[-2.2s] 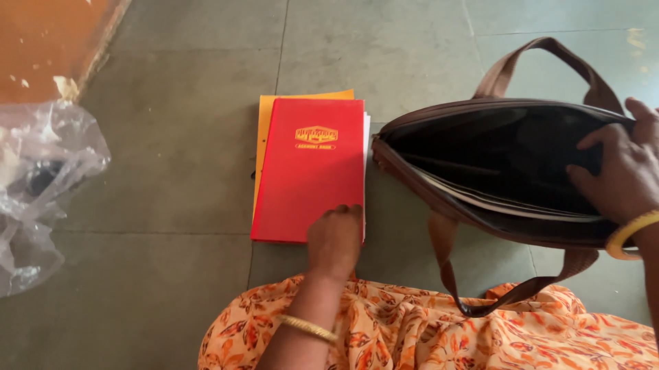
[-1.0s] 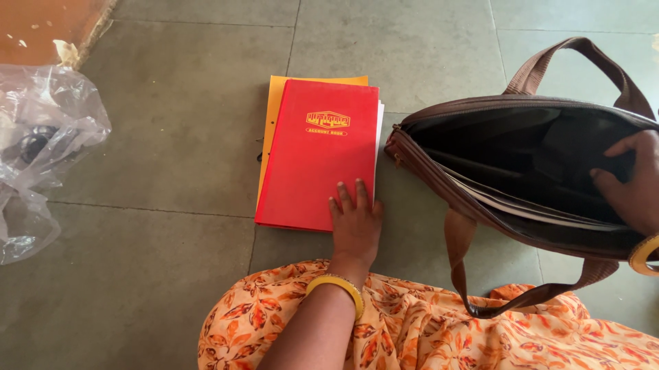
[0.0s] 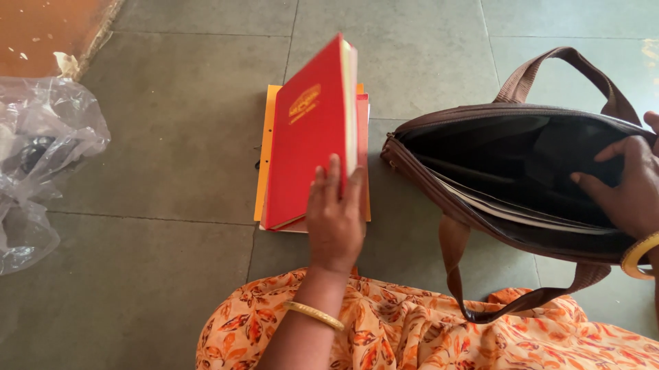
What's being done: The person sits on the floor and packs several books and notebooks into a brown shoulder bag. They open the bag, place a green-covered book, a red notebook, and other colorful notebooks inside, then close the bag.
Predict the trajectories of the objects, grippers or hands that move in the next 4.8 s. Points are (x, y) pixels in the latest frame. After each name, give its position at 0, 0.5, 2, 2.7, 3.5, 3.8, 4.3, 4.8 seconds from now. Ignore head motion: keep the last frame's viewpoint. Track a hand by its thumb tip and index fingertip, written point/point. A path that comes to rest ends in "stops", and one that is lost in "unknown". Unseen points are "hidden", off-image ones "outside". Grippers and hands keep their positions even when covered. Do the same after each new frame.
red hardcover account book: (309, 139) (268, 114) (265, 98) (262, 95) (265, 95) (252, 97) (226, 115) (234, 83)
brown shoulder bag: (530, 183) (533, 181) (533, 184) (509, 190) (513, 192) (514, 190) (508, 189) (525, 189)
left hand: (347, 193)/(355, 167) (281, 174)/(275, 156) (271, 117)/(252, 103) (270, 122)/(252, 111) (263, 117)/(250, 105) (259, 144)/(235, 122) (215, 137)/(182, 118) (191, 95)/(159, 69)
right hand: (579, 180)/(611, 163) (582, 179)/(615, 160) (486, 152)/(549, 147) (480, 141)/(532, 118) (460, 167)/(479, 137) (458, 172)/(478, 133) (462, 170)/(483, 131) (516, 184)/(546, 122)

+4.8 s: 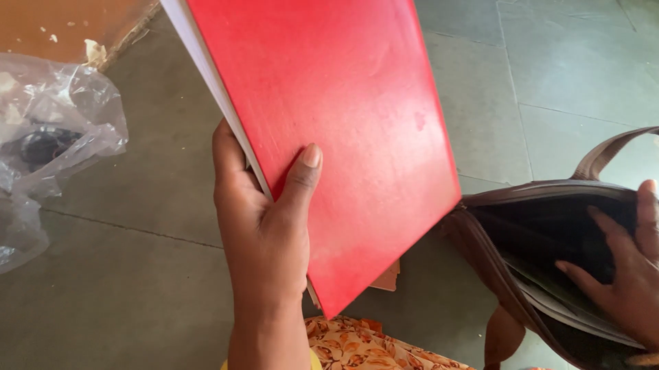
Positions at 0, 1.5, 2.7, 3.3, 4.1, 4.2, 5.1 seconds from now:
red hardcover account book: (329, 128) (520, 101) outside outside outside outside outside
brown shoulder bag: (571, 272) (596, 315) (626, 267) (591, 307) (560, 310) (555, 310) (550, 275)
left hand: (310, 146)/(272, 109) (510, 281)/(473, 194) outside (621, 290)/outside (601, 281)/outside (602, 281)/outside outside
right hand: (561, 265)/(601, 210) (608, 330)/(598, 289) outside outside outside outside outside/(654, 299)

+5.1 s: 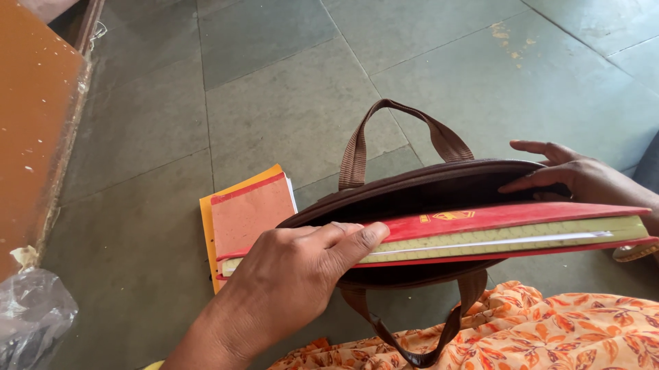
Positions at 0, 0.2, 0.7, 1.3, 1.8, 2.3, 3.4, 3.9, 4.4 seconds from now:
red hardcover account book: (438, 234) (436, 234) (431, 236) (432, 282) (427, 294) (412, 282) (411, 221) (413, 211) (408, 220)
brown shoulder bag: (427, 216) (426, 216) (426, 217) (408, 231) (408, 234) (403, 250) (426, 228) (424, 222) (418, 206)
left hand: (360, 245)/(378, 225) (362, 245)/(386, 218) (357, 247)/(388, 223) (377, 307)/(400, 277) (393, 324)/(406, 299) (384, 295)/(403, 277) (373, 220)/(392, 203) (426, 303)/(417, 294) (415, 265)/(417, 266)
right hand: (529, 207)/(503, 189) (531, 211)/(505, 201) (528, 209)/(501, 200) (520, 252)/(500, 246) (471, 266)/(459, 255) (480, 275)/(462, 256) (441, 227)/(433, 203) (441, 220)/(434, 198) (433, 229)/(422, 201)

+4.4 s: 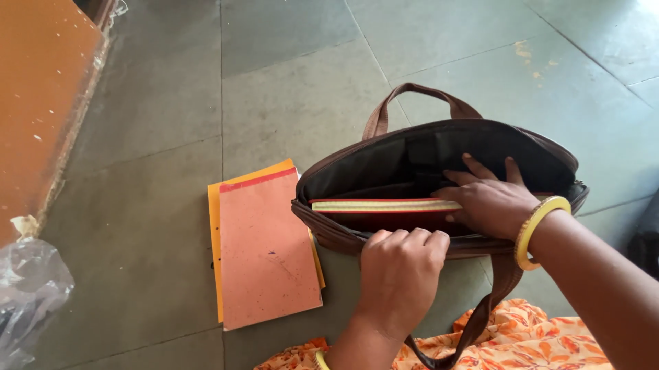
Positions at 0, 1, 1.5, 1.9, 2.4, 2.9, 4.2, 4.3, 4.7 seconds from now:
red hardcover account book: (422, 211) (416, 216) (416, 209) (416, 206) (415, 207) (416, 213) (415, 221) (417, 221) (410, 217)
brown shoulder bag: (438, 193) (440, 201) (442, 197) (439, 195) (438, 196) (436, 202) (449, 213) (450, 214) (442, 222)
salmon notepad with red binding: (269, 247) (269, 247) (264, 240) (265, 243) (259, 244) (188, 222) (491, 107) (489, 143) (489, 151)
left hand: (434, 247)/(436, 248) (244, 253)/(238, 247) (246, 276)/(216, 280) (244, 269)/(225, 280) (237, 263)/(233, 259) (189, 266)/(184, 248) (321, 195)/(333, 161) (325, 199)/(342, 166) (314, 192)/(329, 167)
right hand: (448, 221)/(438, 194) (446, 237)/(428, 207) (451, 232)/(433, 199) (449, 232)/(431, 198) (446, 229)/(430, 197) (451, 233)/(430, 200) (434, 239)/(434, 204) (435, 238)/(433, 202) (443, 237)/(428, 199)

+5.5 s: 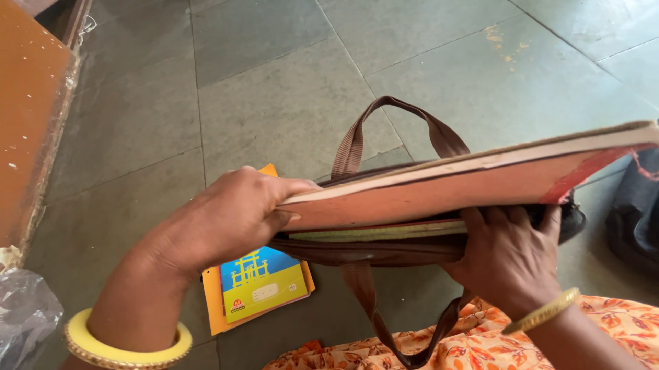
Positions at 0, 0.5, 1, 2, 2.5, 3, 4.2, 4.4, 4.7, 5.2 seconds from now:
red hardcover account book: (412, 230) (408, 228) (408, 226) (419, 238) (421, 234) (423, 239) hidden hidden hidden hidden
salmon notepad with red binding: (453, 185) (440, 189) (431, 193) (428, 213) (426, 211) (422, 222) (433, 270) (441, 272) (441, 278) (430, 245)
left hand: (298, 213)/(323, 185) (314, 200)/(368, 173) (344, 190)/(371, 173) (372, 217)/(396, 207) (399, 206)/(397, 209) (376, 215)/(380, 219) (406, 277)/(458, 257) (418, 296)/(468, 274) (413, 300)/(458, 277) (415, 238)/(429, 227)
right hand: (437, 257)/(464, 196) (442, 250)/(453, 211) (438, 252)/(447, 211) (438, 262)/(456, 219) (438, 256)/(449, 217) (432, 260)/(453, 224) (479, 221)/(485, 238) (465, 229)/(465, 227) (471, 214)/(474, 224) (460, 212)/(457, 213)

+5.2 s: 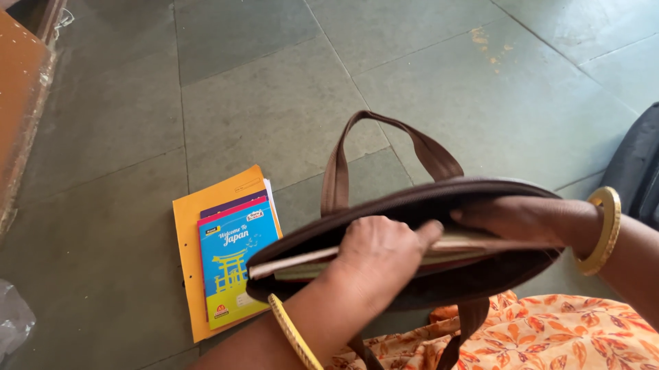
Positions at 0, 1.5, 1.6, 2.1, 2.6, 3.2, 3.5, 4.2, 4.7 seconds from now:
brown shoulder bag: (417, 242) (413, 252) (412, 245) (413, 224) (410, 212) (411, 208) (410, 209) (386, 227) (390, 224)
salmon notepad with red binding: (422, 250) (404, 258) (401, 252) (403, 232) (396, 219) (400, 215) (399, 214) (414, 227) (420, 225)
blue and green Japan notebook: (241, 260) (241, 260) (241, 260) (241, 260) (241, 260) (240, 270) (243, 268) (240, 264) (219, 270)
left hand: (405, 243)/(421, 232) (358, 237)/(354, 226) (333, 243)/(317, 227) (287, 217)/(285, 214) (226, 283)/(216, 280) (254, 290)/(211, 301) (249, 287)/(231, 301) (228, 280)/(227, 276) (215, 290)/(209, 291)
right hand: (453, 216)/(451, 215) (426, 281)/(409, 245) (424, 273)/(406, 240) (422, 249)/(413, 225) (421, 241)/(406, 212) (424, 238)/(412, 210) (424, 239)/(411, 210) (365, 245)/(321, 220) (373, 243)/(328, 216)

